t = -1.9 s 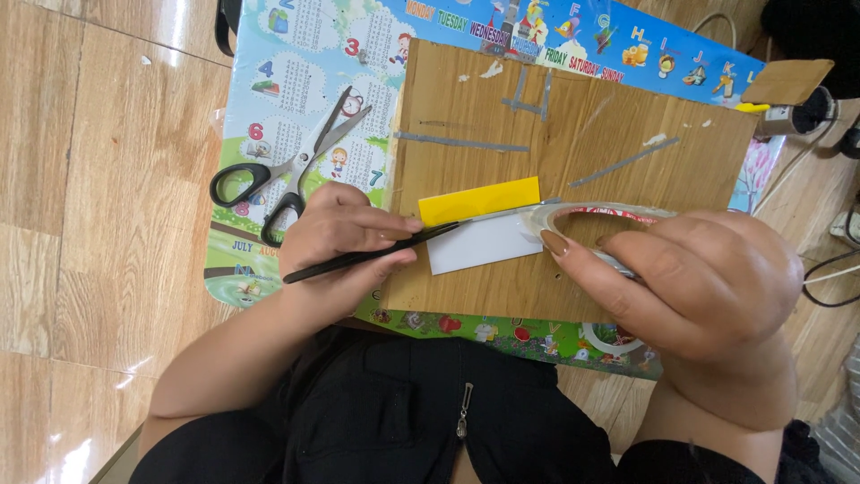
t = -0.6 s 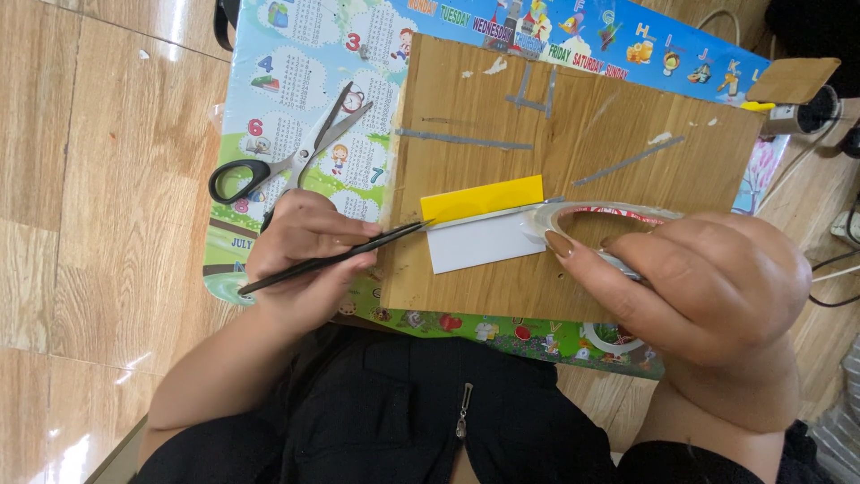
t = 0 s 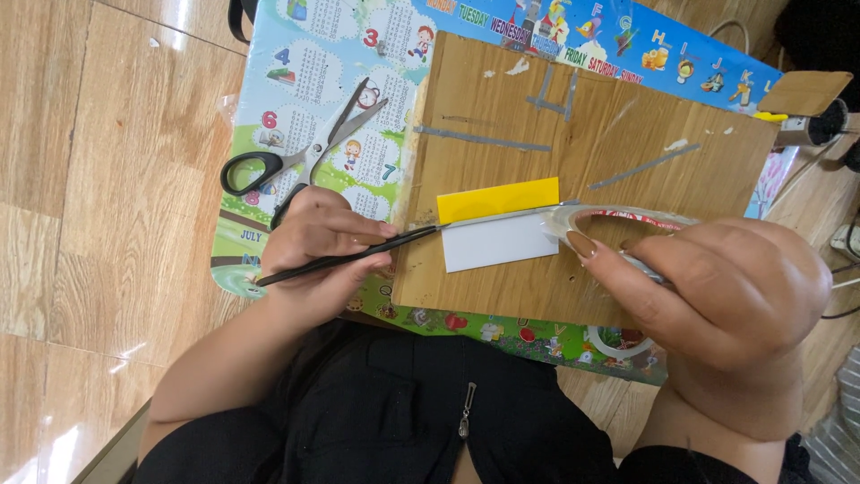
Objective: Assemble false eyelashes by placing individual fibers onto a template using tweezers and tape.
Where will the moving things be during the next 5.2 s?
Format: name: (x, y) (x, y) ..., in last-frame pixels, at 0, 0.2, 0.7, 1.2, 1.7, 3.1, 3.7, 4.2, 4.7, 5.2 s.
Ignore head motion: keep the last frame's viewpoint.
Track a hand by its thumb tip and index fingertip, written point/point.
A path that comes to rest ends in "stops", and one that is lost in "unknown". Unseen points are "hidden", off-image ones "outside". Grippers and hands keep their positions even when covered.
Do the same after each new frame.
black tweezers: (347, 257) (347, 257) (350, 261) (348, 265) (349, 266) (349, 267) (351, 271) (323, 249) (486, 229) (478, 228)
left hand: (394, 257)/(382, 256) (393, 258)/(378, 257) (388, 260)/(380, 257) (388, 260)/(372, 261) (387, 262)/(377, 258) (389, 264)/(375, 261) (390, 269)/(387, 256) (326, 287)/(308, 168) (407, 246)/(474, 224) (406, 247)/(464, 222)
right hand: (610, 244)/(596, 253) (605, 246)/(599, 253) (602, 231)/(594, 239) (615, 220)/(578, 235) (621, 226)/(582, 235) (616, 220)/(577, 231) (623, 218)/(578, 232) (607, 218)/(575, 235) (611, 224)/(573, 238) (610, 224)/(575, 235)

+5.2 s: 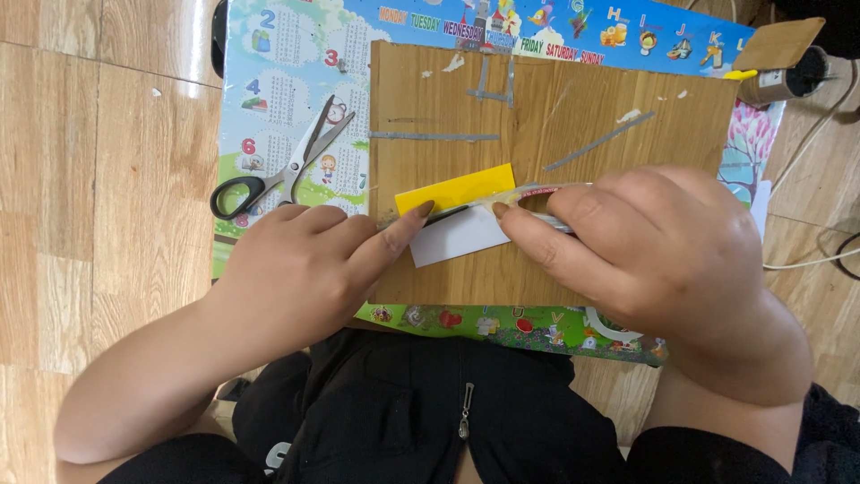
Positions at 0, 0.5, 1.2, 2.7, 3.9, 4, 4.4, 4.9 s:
black tweezers: (433, 218) (374, 237) (384, 296) (435, 262) (307, 285) (325, 283) (378, 277) (428, 212)
grey tape roll: (562, 210) (562, 209) (570, 204) (564, 202) (624, 243) (632, 287) (659, 364) (722, 299)
left hand: (367, 244)/(417, 214) (320, 265)/(362, 229) (417, 289)/(405, 269) (430, 248)/(453, 237) (323, 296)/(313, 272) (288, 305)/(322, 302) (376, 242)/(419, 216) (510, 269)/(537, 191)
right hand: (540, 195)/(507, 210) (542, 193)/(510, 212) (553, 185)/(519, 201) (561, 187)/(517, 208) (576, 262)/(587, 284) (601, 348)/(605, 349) (643, 427)/(677, 393) (789, 324)/(768, 327)

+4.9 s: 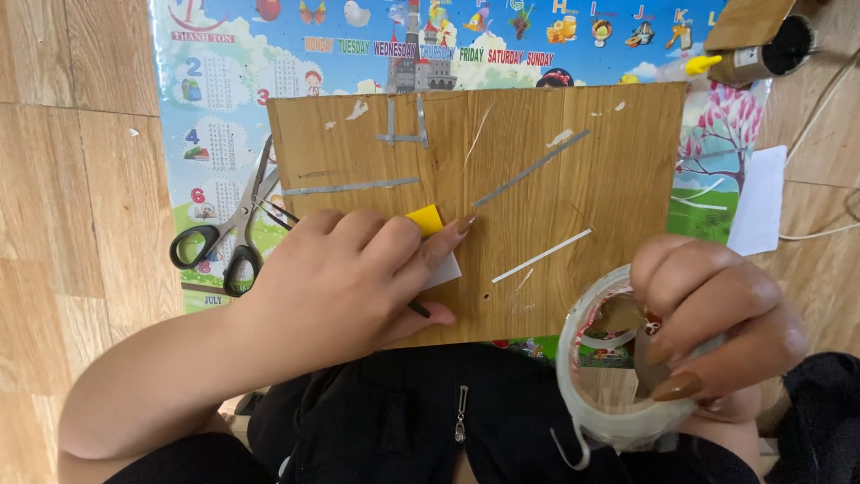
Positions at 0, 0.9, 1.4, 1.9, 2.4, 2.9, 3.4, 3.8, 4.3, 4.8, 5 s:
black tweezers: (349, 262) (275, 339) (281, 347) (285, 354) (282, 324) (272, 303) (286, 303) stops
grey tape roll: (634, 358) (616, 335) (664, 291) (594, 281) (601, 291) (711, 357) (577, 379) (528, 393) (532, 433) (664, 293) (657, 303)
left hand: (445, 310)/(460, 229) (342, 343)/(327, 274) (206, 381)/(220, 378) (252, 333)/(287, 313) (240, 318)/(250, 299) (256, 300)/(236, 296) (456, 424)/(470, 417) (489, 417)/(506, 415) (514, 424)/(519, 419) (471, 386)/(473, 381) (436, 391)/(444, 387)
right hand: (694, 395)/(685, 387) (691, 366)/(674, 355) (748, 303)/(770, 250) (626, 288)/(682, 245) (657, 296)/(699, 268) (778, 377)/(809, 358) (615, 370)/(626, 344) (563, 373)/(563, 349) (543, 396)/(539, 371) (707, 309)/(727, 294) (591, 342)/(628, 331)

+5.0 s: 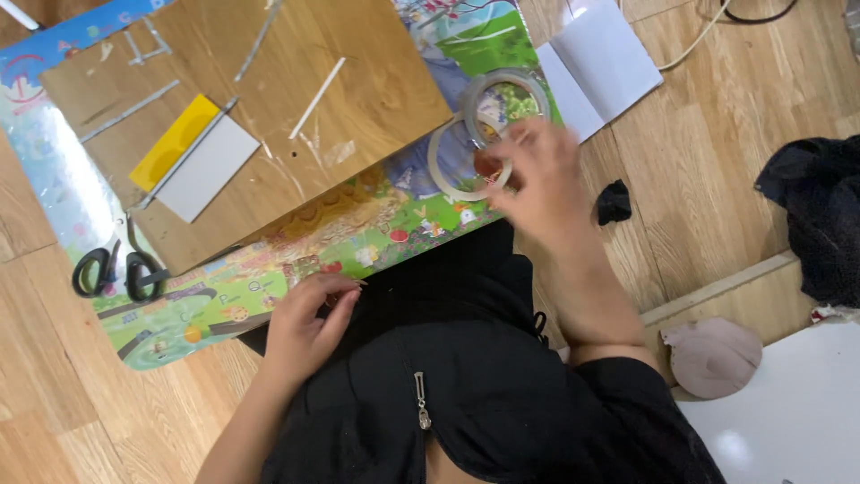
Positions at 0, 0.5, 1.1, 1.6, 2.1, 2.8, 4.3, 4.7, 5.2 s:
thin white tape roll: (469, 159) (488, 195) (388, 270) (364, 274) (373, 268) (377, 268) (399, 242) (423, 247) (473, 206)
left hand: (356, 294)/(358, 285) (357, 299)/(359, 290) (358, 281)/(347, 259) (349, 322)/(331, 314) (339, 327)/(326, 322) (333, 321)/(319, 320) (344, 306)/(340, 301) (364, 320)/(341, 322) (336, 313)/(308, 326)
right hand: (482, 191)/(492, 154) (539, 195)/(539, 194) (450, 266)/(430, 249) (393, 332)/(388, 300) (381, 322)/(370, 307) (379, 317)/(367, 308) (382, 300)/(372, 285) (409, 297)/(412, 280) (434, 261)/(446, 253)

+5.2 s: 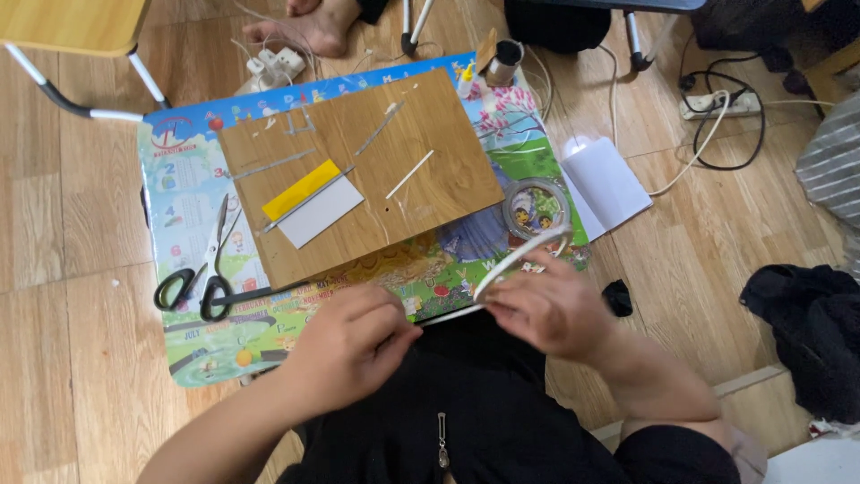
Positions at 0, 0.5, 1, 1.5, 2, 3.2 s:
thin white tape roll: (523, 263) (396, 104) (353, 109) (360, 117) stops
left hand: (421, 326)/(398, 333) (304, 236)/(298, 244) (275, 228)/(267, 242) (272, 224)/(270, 237) (269, 224)/(272, 238) (250, 211)/(211, 168)
right hand: (483, 308)/(502, 295) (390, 173)/(382, 176) (340, 181)/(352, 171) stops

